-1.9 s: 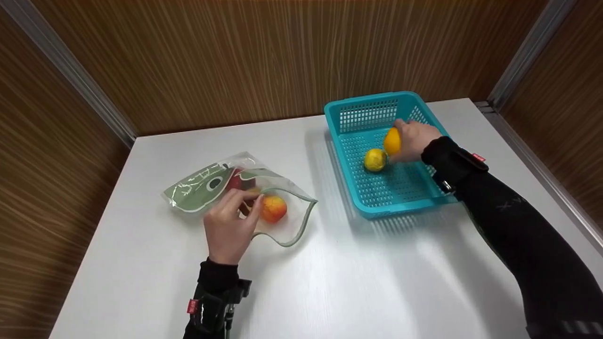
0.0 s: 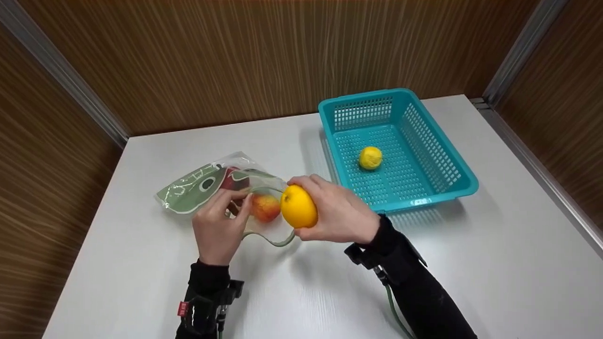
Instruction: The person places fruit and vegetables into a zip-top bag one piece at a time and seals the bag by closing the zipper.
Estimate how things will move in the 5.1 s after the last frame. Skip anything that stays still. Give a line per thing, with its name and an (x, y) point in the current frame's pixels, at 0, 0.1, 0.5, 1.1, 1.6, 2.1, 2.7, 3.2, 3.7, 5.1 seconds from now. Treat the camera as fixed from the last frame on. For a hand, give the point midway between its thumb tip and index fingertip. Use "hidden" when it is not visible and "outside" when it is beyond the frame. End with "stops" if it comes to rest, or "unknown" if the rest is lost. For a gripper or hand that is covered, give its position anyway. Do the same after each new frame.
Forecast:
orange: hidden (297, 214) (283, 225) (277, 209) (277, 212) (270, 214) (262, 214) stops

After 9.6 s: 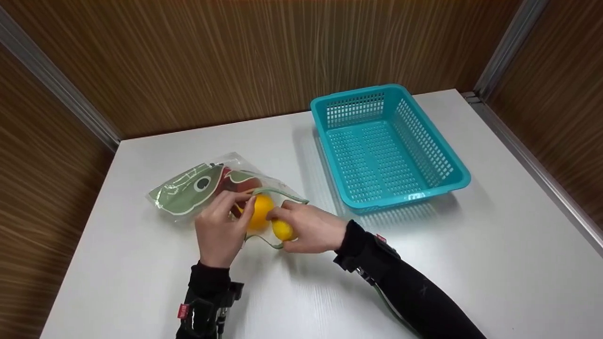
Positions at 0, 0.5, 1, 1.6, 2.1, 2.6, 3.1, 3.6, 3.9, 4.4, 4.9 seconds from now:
clear zip-top bag with green print: (228, 192) (229, 192) (228, 191) (227, 192) (224, 193) (225, 192) (226, 193) (231, 195) (243, 198) (260, 198) (267, 191)
orange: (259, 212) (259, 212) (259, 212) (259, 212) (259, 212) (259, 212) (243, 208) (244, 208) (246, 208) (258, 199) (263, 217)
yellow pear: (284, 228) (273, 219) (266, 214) (265, 212) (269, 210) (268, 211) (265, 220) (255, 222) (261, 223) (282, 223) (283, 200)
red-yellow peach: (248, 186) (248, 186) (248, 186) (248, 186) (248, 186) (248, 186) (238, 184) (247, 185) (262, 181) (278, 177) (281, 180)
dark red fruit: (226, 178) (226, 178) (226, 178) (226, 178) (226, 178) (226, 178) (220, 180) (222, 180) (236, 181) (256, 181) (254, 179)
left hand: (258, 197) (265, 200) (268, 202) (257, 198) (252, 196) (251, 196) (244, 193) (241, 192) (256, 197) (285, 222) (260, 204)
right hand: (280, 229) (274, 216) (272, 208) (268, 208) (281, 213) (302, 198) (295, 207) (294, 205) (311, 186) (329, 174) (334, 166)

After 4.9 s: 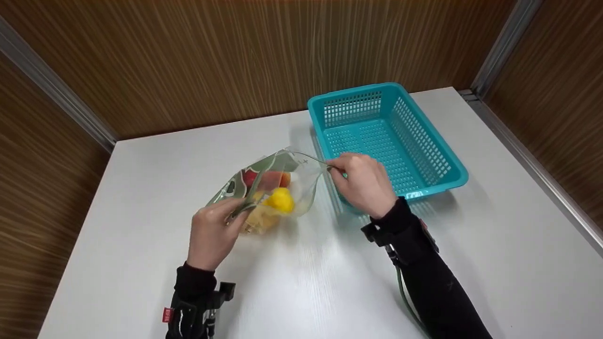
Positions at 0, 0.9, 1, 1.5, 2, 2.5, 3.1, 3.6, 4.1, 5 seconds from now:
clear zip-top bag with green print: (265, 190) (262, 190) (263, 191) (270, 197) (273, 199) (273, 203) (276, 216) (276, 220) (275, 222) (270, 213)
orange: (260, 218) (252, 210) (253, 211) (265, 219) (264, 223) (264, 225) (272, 231) (271, 232) (271, 234) (265, 230)
yellow pear: (281, 200) (275, 191) (277, 192) (292, 204) (292, 214) (294, 219) (299, 232) (299, 235) (300, 236) (296, 227)
red-yellow peach: (279, 180) (287, 179) (290, 181) (304, 200) hidden hidden hidden hidden hidden hidden
dark red fruit: (252, 179) (271, 176) (271, 176) (281, 191) hidden hidden hidden hidden hidden hidden
left hand: (258, 204) (206, 185) (203, 184) (205, 184) (212, 183) (218, 185) (239, 191) (245, 194) (248, 196) (221, 190)
right hand: (332, 165) (335, 156) (335, 156) (343, 160) (343, 161) (324, 166) (267, 186) (260, 190) (258, 193) (281, 181)

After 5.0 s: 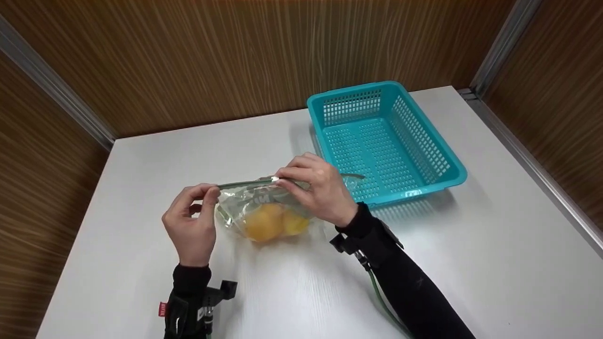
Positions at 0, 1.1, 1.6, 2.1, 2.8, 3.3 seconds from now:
clear zip-top bag with green print: (269, 209) (265, 203) (265, 201) (264, 200) (263, 198) (267, 205)
left hand: (222, 186) (204, 184) (202, 184) (199, 183) (194, 183) (203, 185)
right hand: (281, 178) (299, 168) (312, 163) (323, 160) (335, 157) (333, 162)

